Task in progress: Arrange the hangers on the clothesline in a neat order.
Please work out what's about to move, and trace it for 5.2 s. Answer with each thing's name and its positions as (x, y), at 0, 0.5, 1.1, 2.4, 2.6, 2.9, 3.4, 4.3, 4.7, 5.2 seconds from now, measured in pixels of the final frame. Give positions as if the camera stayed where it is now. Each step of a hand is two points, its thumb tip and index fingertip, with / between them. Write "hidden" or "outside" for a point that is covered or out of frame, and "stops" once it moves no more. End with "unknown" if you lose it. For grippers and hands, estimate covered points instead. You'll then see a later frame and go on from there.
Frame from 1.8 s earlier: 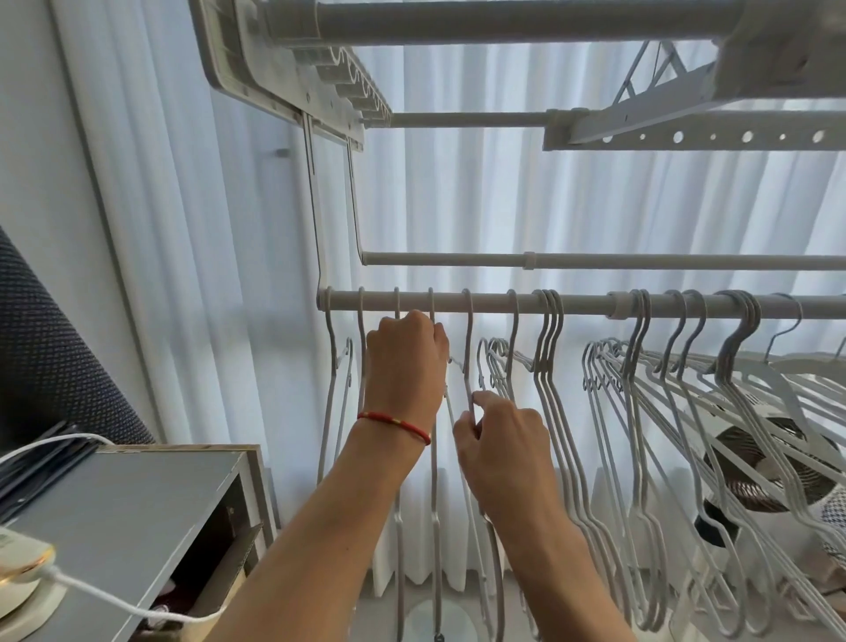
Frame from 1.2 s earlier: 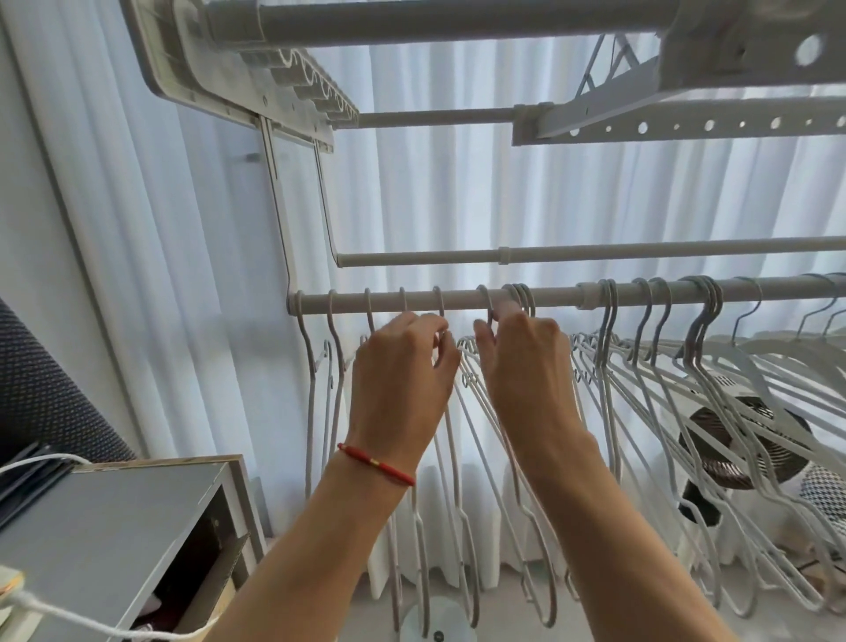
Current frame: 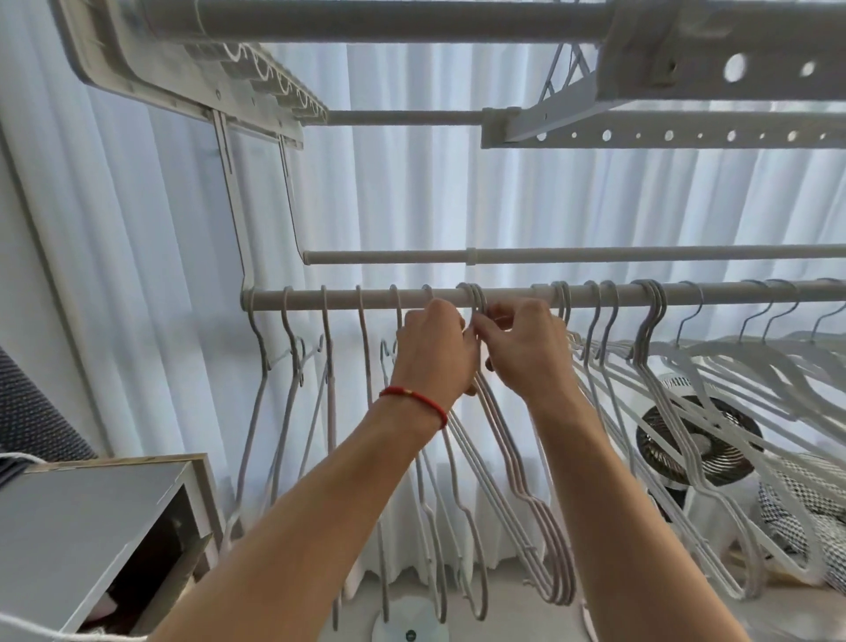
gray metal hanger: (502, 457) (494, 450) (489, 447) (480, 456) (480, 460) (476, 456) (476, 456) hidden hidden hidden
gray metal hanger: (512, 457) (517, 450) (506, 447) (505, 456) (506, 460) (522, 462) (494, 447) (494, 447) hidden hidden
gray metal hanger: (520, 457) (529, 450) (541, 448) (572, 452) (572, 452) (572, 452) (556, 437) (604, 434) stops
gray metal hanger: (578, 449) (578, 449) (578, 449) (578, 449) (578, 449) (578, 449) (561, 444) (601, 436) (635, 432) (746, 425)
gray metal hanger: (587, 449) (587, 449) (587, 449) (587, 449) (587, 449) (587, 449) (561, 445) (572, 442) (586, 439) (594, 437)
gray metal hanger: (615, 430) (615, 430) (615, 430) (615, 430) (615, 430) (615, 430) (613, 444) (595, 435) (605, 433) (615, 438)
gray metal hanger: (633, 430) (633, 430) (633, 430) (633, 430) (633, 430) (633, 430) (647, 443) (623, 433) (633, 432) (642, 436)
left hand: (471, 318)/(471, 345) (466, 315)/(470, 340) (467, 316)/(466, 341) (470, 313)/(469, 336) (477, 318)/(461, 326) (530, 309)/(527, 303) (575, 318)/(555, 305) (572, 321)/(561, 283) (574, 322)/(563, 276) (605, 318)/(584, 272)
right hand: (478, 312)/(472, 326) (480, 309)/(478, 313) (512, 308)/(510, 313) (488, 324)/(488, 278) (501, 312)/(502, 250) (586, 322)/(575, 264) (570, 315)/(553, 280) (589, 316)/(573, 277) (592, 319)/(574, 273) (605, 320)/(591, 280)

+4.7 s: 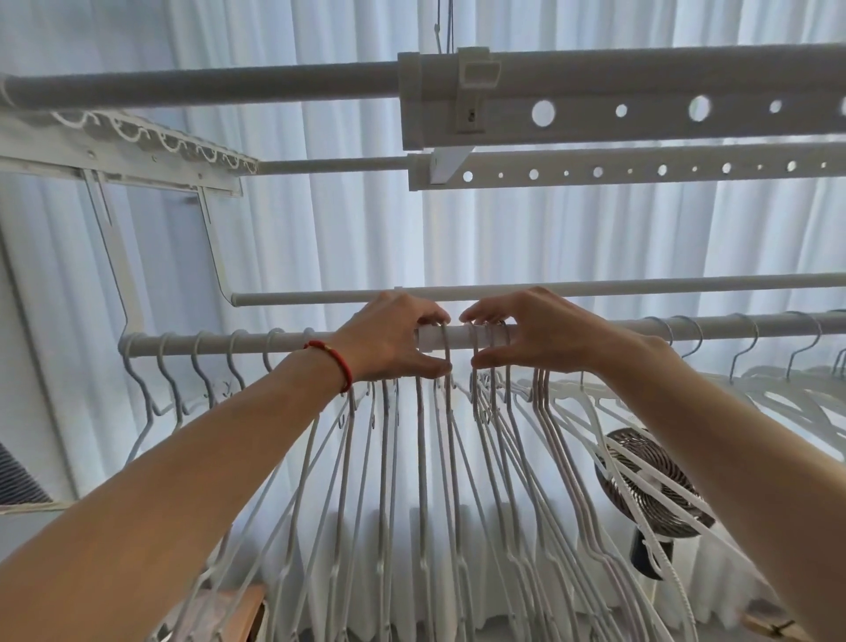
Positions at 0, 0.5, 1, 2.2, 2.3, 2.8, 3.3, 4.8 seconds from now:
gray metal hanger: (493, 490) (495, 488) (496, 490) (454, 492) (454, 492) (454, 492) (454, 492) hidden
gray metal hanger: (509, 483) (524, 488) (529, 490) (499, 487) (500, 486) (491, 487) (502, 490) (517, 471)
gray metal hanger: (524, 483) (536, 488) (536, 491) (536, 482) (537, 481) (543, 485) (543, 485) (554, 472)
bunch of gray metal hangers: (571, 477) (565, 482) (561, 478) (565, 483) (566, 482) (574, 485) (576, 488) (602, 479)
left hand: (452, 364)/(449, 317) (480, 360)/(470, 312) (486, 356)/(480, 309) (494, 359)/(487, 304) (502, 358)/(494, 301) (503, 360)/(495, 304) (507, 359)/(498, 303) (567, 354)/(557, 299)
right hand: (471, 362)/(460, 313) (488, 362)/(479, 320) (501, 367)/(492, 318) (525, 364)/(510, 316) (527, 364)/(511, 316) (536, 363)/(521, 315) (552, 365)/(535, 312) (580, 360)/(567, 313)

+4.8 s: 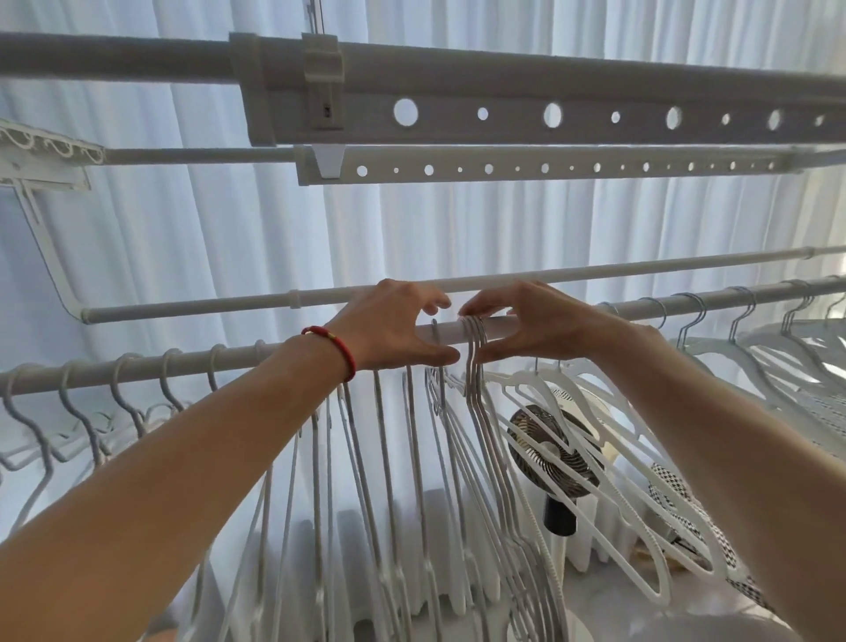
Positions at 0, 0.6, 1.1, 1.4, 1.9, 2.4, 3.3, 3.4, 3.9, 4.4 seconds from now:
bunch of gray metal hangers: (500, 470) (515, 462) (506, 468) (520, 461) (536, 453) (532, 458) (533, 465) (533, 465) (533, 467) hidden
white plastic hanger: hidden hidden hidden hidden (565, 452) (570, 455) (573, 457) (574, 456) (590, 455) (583, 458)
white plastic hanger: hidden hidden hidden hidden hidden (594, 444) (585, 454) (585, 455) (602, 453) (611, 453)
left hand: (460, 354)/(450, 299) (454, 320)/(455, 299) (491, 358)/(484, 295) (497, 352)/(485, 291) (516, 349)/(501, 290) (526, 346)/(510, 285) (546, 343)/(531, 282) (548, 341)/(538, 283) (559, 342)/(549, 283) (558, 342)/(545, 281)
right hand: (474, 357)/(461, 311) (494, 351)/(476, 310) (495, 350)/(479, 309) (502, 350)/(486, 307) (519, 352)/(499, 301) (530, 346)/(510, 300) (551, 343)/(532, 293) (553, 344)/(534, 294) (566, 343)/(546, 295) (577, 344)/(554, 293)

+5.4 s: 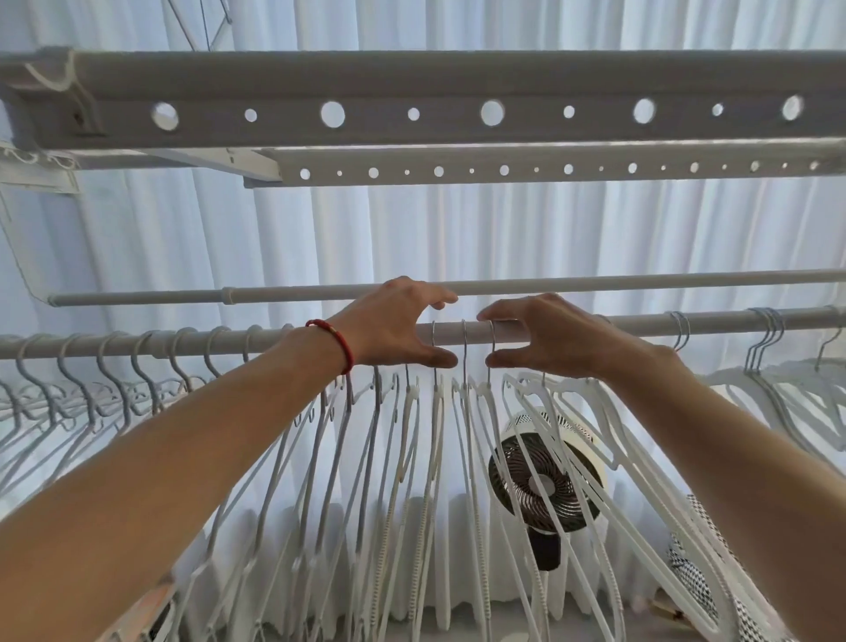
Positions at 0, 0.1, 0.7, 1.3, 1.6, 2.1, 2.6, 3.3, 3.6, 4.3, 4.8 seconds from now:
white plastic hanger: (510, 490) (512, 490) (521, 489) (513, 484) (494, 480) (490, 488) (484, 486) (491, 487) (495, 488) stops
white plastic hanger: (579, 483) (579, 483) (578, 484) (544, 484) (545, 480) (537, 487) (537, 487) (537, 487) (537, 487) (544, 487) (537, 490)
white plastic hanger: hidden hidden hidden (628, 477) (628, 477) (638, 486) (592, 482) (569, 479) (574, 481) stops
white plastic hanger: hidden hidden hidden (647, 477) (647, 477) (654, 486) (635, 483) (593, 479) (598, 481) (612, 483) (598, 484)
left hand: (456, 359)/(454, 293) (457, 359)/(454, 293) (484, 356)/(476, 295) (506, 353)/(495, 303) (506, 354)/(492, 310) (509, 362)/(496, 317) (506, 364)/(498, 317) (507, 361)/(496, 321) (511, 361)/(498, 319) (542, 351)/(529, 317) (529, 348)/(522, 324)
right hand: (486, 358)/(479, 316) (487, 355)/(481, 316) (523, 358)/(517, 302) (526, 357)/(524, 319) (524, 356)/(521, 318) (592, 361)/(577, 316) (571, 359)/(564, 322) (556, 356)/(552, 319) (556, 356)/(553, 315) (581, 361)/(572, 302) (592, 355)/(587, 323)

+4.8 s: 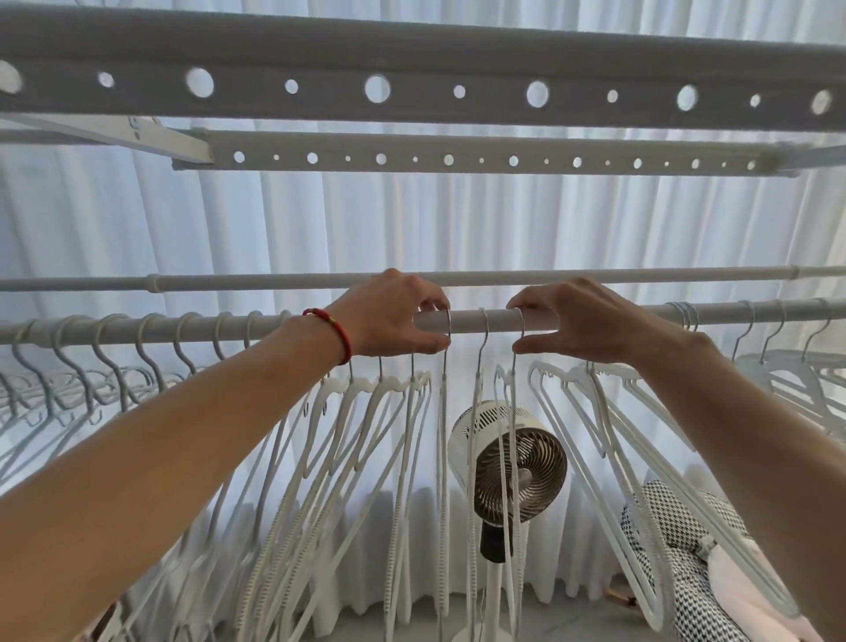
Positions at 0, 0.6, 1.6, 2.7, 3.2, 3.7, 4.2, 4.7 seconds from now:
white plastic hanger: (473, 477) (473, 477) (488, 487) (501, 486) hidden hidden hidden hidden
white plastic hanger: (512, 477) (508, 479) (508, 479) (542, 484) (531, 483) (525, 485) (525, 485) hidden
white plastic hanger: (615, 477) (610, 475) (570, 470) (566, 482) (566, 482) (578, 486) (608, 478) (602, 482)
white plastic hanger: (674, 477) (671, 478) (648, 464) (660, 472) (632, 473) (639, 477) (708, 468) (845, 484)
white plastic hanger: hidden hidden (729, 463) (729, 463) (729, 463) (741, 474) (797, 463) (803, 470)
white plastic hanger: hidden hidden (746, 461) (746, 461) (746, 461) (730, 473) (738, 463) (726, 463)
white plastic hanger: hidden hidden (759, 460) (759, 460) (759, 460) (743, 472) (753, 462) (745, 462)
left hand: (447, 339)/(445, 314) (466, 328)/(461, 285) (519, 311)/(504, 279) (536, 319)/(537, 289) (528, 326)/(527, 298) (573, 325)/(574, 294) (598, 321)/(593, 292) (575, 321)/(570, 295)
right hand: (514, 347)/(512, 315) (558, 330)/(556, 285) (553, 337)/(550, 306) (609, 348)/(592, 312) (574, 346)/(571, 316) (661, 320)/(646, 288) (668, 335)/(653, 302) (616, 334)/(599, 304)

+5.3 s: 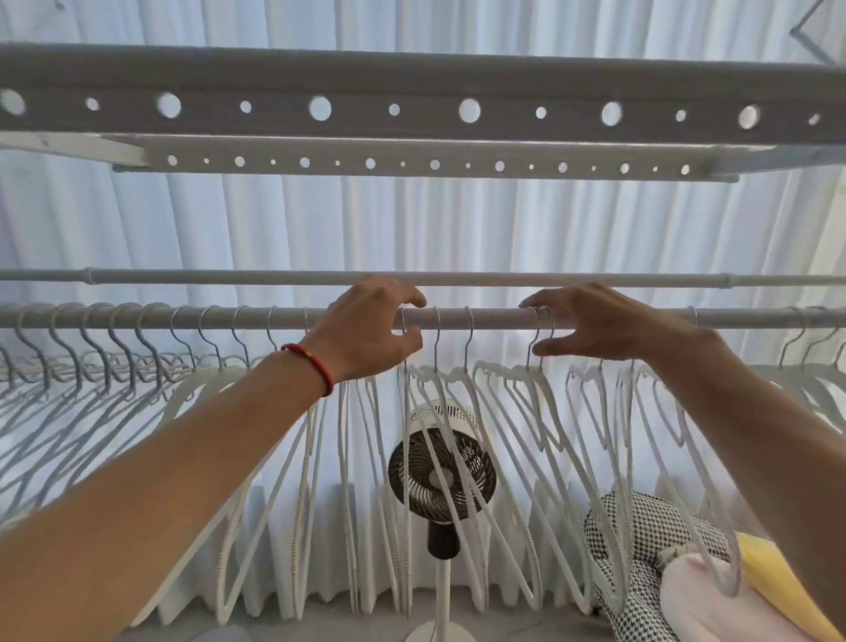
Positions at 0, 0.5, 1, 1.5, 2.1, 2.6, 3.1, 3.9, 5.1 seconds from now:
white plastic hanger: (555, 470) (524, 475) (528, 477) (502, 474) (502, 474) (502, 474) hidden hidden hidden
white plastic hanger: (582, 470) (591, 468) (591, 468) (589, 468) (553, 470) (534, 468) (543, 474) (560, 474) (560, 474)
white plastic hanger: (617, 457) (617, 457) (617, 457) (617, 457) (617, 457) (697, 464) (722, 464) (737, 466) (745, 468)
white plastic hanger: hidden hidden hidden (668, 466) (668, 466) (679, 472) (668, 465) (669, 467) (610, 475)
left hand: (417, 324)/(424, 298) (420, 327)/(428, 302) (420, 330)/(428, 303) (423, 327)/(429, 302) (456, 328)/(464, 305) (563, 337)/(562, 294) (548, 338)/(539, 303) (586, 329)/(581, 280) (599, 332)/(589, 286)
right hand: (532, 349)/(523, 307) (504, 341)/(495, 310) (501, 341)/(492, 305) (541, 349)/(541, 320) (538, 346)/(539, 300) (618, 343)/(612, 312) (579, 335)/(575, 313) (638, 345)/(624, 312) (680, 338)/(676, 306)

